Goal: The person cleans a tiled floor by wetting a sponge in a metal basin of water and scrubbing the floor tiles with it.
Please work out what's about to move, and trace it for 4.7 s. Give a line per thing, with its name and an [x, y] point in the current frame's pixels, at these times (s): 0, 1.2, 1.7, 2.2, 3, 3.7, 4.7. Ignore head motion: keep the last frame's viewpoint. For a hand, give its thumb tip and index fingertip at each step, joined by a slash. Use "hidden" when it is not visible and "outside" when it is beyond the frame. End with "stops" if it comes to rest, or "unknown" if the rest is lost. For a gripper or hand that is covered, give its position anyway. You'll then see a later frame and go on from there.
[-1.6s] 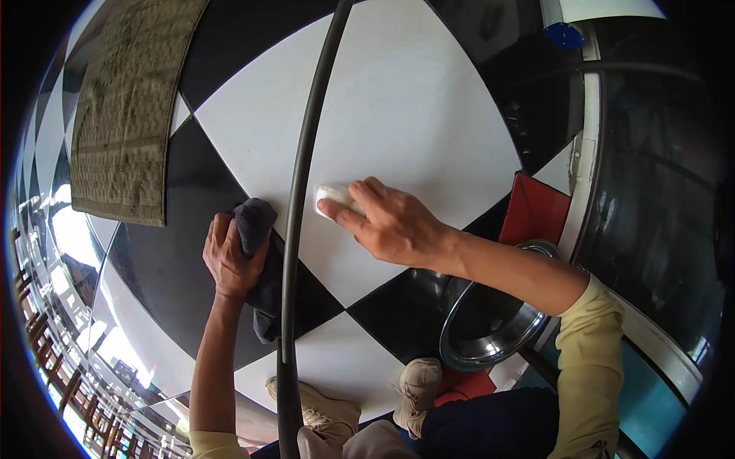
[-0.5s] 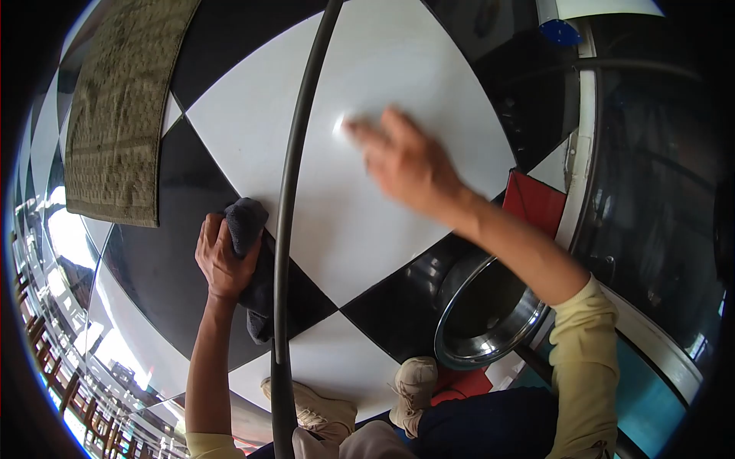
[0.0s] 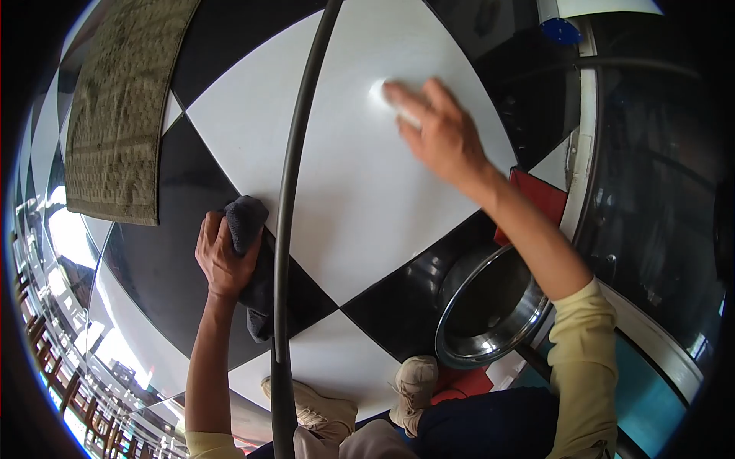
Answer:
white sponge: [393, 100] [407, 99] [364, 118] [364, 125] [414, 70] [440, 88] [449, 85]
right hand: [402, 132]/[384, 103] [414, 129]/[399, 99] [387, 132]/[370, 105] [386, 134]/[366, 104] [411, 99]/[398, 70] [443, 115]/[433, 82] [461, 96]/[458, 65]

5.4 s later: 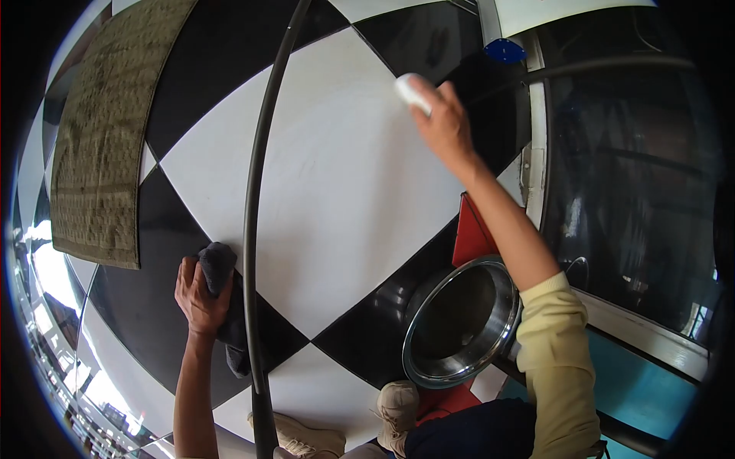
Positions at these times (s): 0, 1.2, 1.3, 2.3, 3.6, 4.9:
white sponge: [415, 94] [434, 106] [439, 99] [427, 124] [409, 96] [417, 88]
right hand: [413, 108]/[412, 82] [431, 120]/[431, 92] [433, 117]/[433, 89] [425, 146]/[421, 115] [406, 117]/[401, 89] [417, 98]/[410, 76]

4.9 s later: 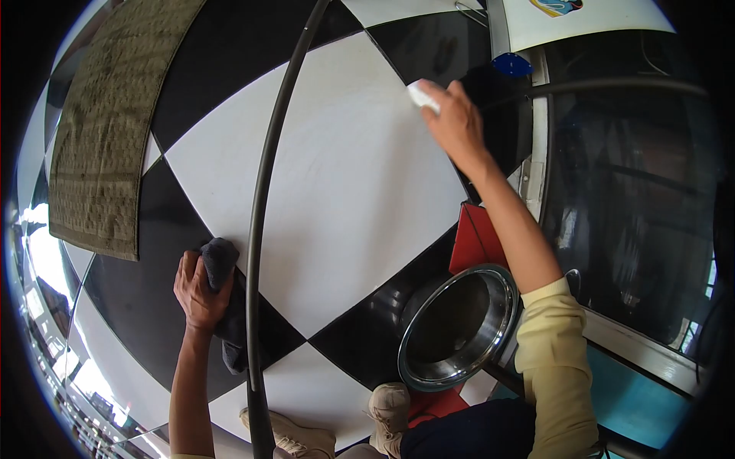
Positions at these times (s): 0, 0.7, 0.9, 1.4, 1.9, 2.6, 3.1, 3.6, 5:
white sponge: [426, 98] [409, 114] [422, 100] [423, 91] [420, 105] [409, 106] [421, 84] [406, 104] [421, 84]
right hand: [425, 108]/[421, 85] [420, 110]/[408, 92] [422, 110]/[409, 93] [420, 104]/[408, 88] [426, 108]/[415, 89] [408, 123]/[399, 96] [416, 100]/[408, 78] [413, 107]/[404, 87] [422, 96]/[412, 74]

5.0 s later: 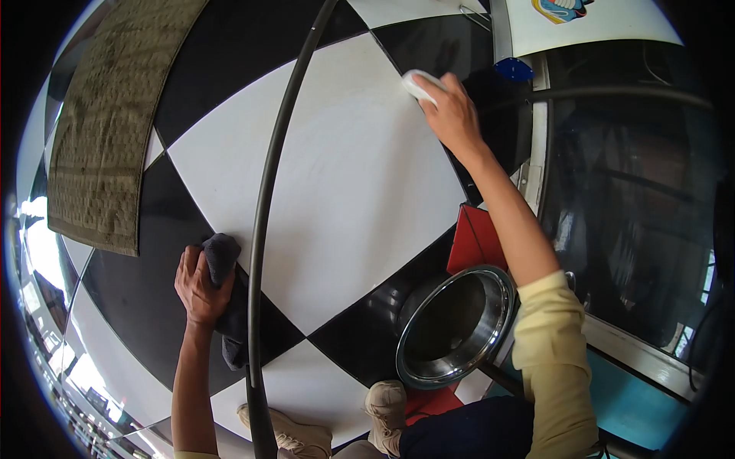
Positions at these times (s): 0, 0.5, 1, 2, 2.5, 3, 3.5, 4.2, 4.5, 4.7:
white sponge: [424, 87] [425, 86] [441, 115] [460, 150] [423, 113] [398, 104] [416, 134] [382, 165] [371, 178] [382, 154]
right hand: [425, 99]/[416, 77] [427, 102]/[418, 79] [440, 126]/[433, 102] [458, 160]/[453, 136] [418, 138]/[410, 111] [389, 133]/[380, 106] [414, 147]/[408, 117] [392, 186]/[375, 160] [383, 198]/[364, 175] [382, 186]/[366, 159]

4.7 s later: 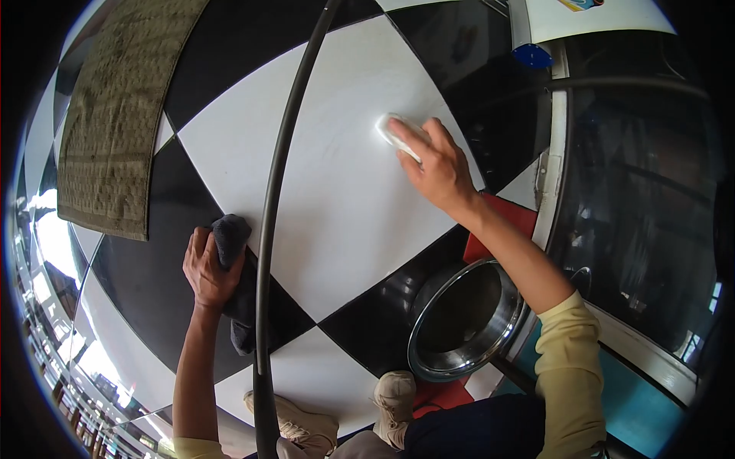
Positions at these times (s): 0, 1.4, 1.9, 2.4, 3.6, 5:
white sponge: [399, 135] [493, 283] [475, 312] [480, 324] [484, 337] [539, 383]
left hand: [238, 245]/[221, 235] [240, 246]/[221, 232] [236, 239]/[215, 218] [237, 232]/[217, 218] [238, 229]/[216, 217] [239, 226]/[213, 207]
right hand: [398, 168]/[382, 140] [487, 299]/[515, 264] [463, 322]/[490, 307] [472, 332]/[501, 316] [475, 341]/[508, 327] [538, 389]/[568, 377]

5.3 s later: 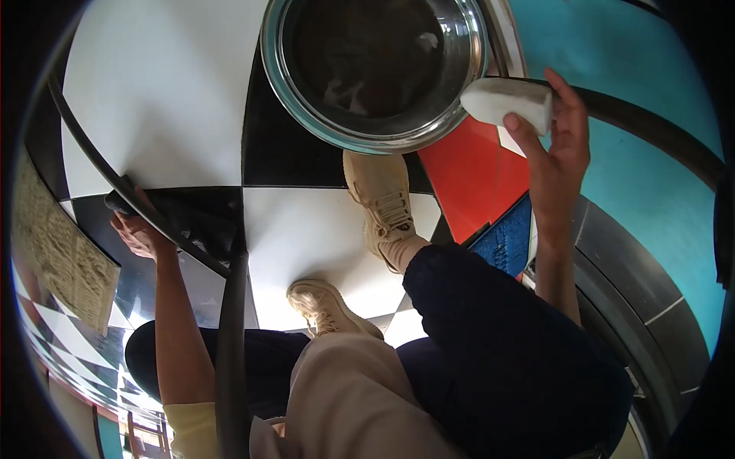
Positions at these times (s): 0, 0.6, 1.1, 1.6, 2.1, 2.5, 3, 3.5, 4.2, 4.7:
white sponge: [508, 104] [424, 14] outside outside outside hidden hidden hidden outside hidden
left hand: [137, 185]/[123, 200] [139, 190]/[125, 204] [143, 200]/[124, 215] [140, 202]/[126, 220] [141, 203]/[130, 220] [140, 199]/[127, 211] [141, 195]/[125, 198] stops
right hand: [506, 114]/[544, 70] [421, 29]/outside outside outside unknown

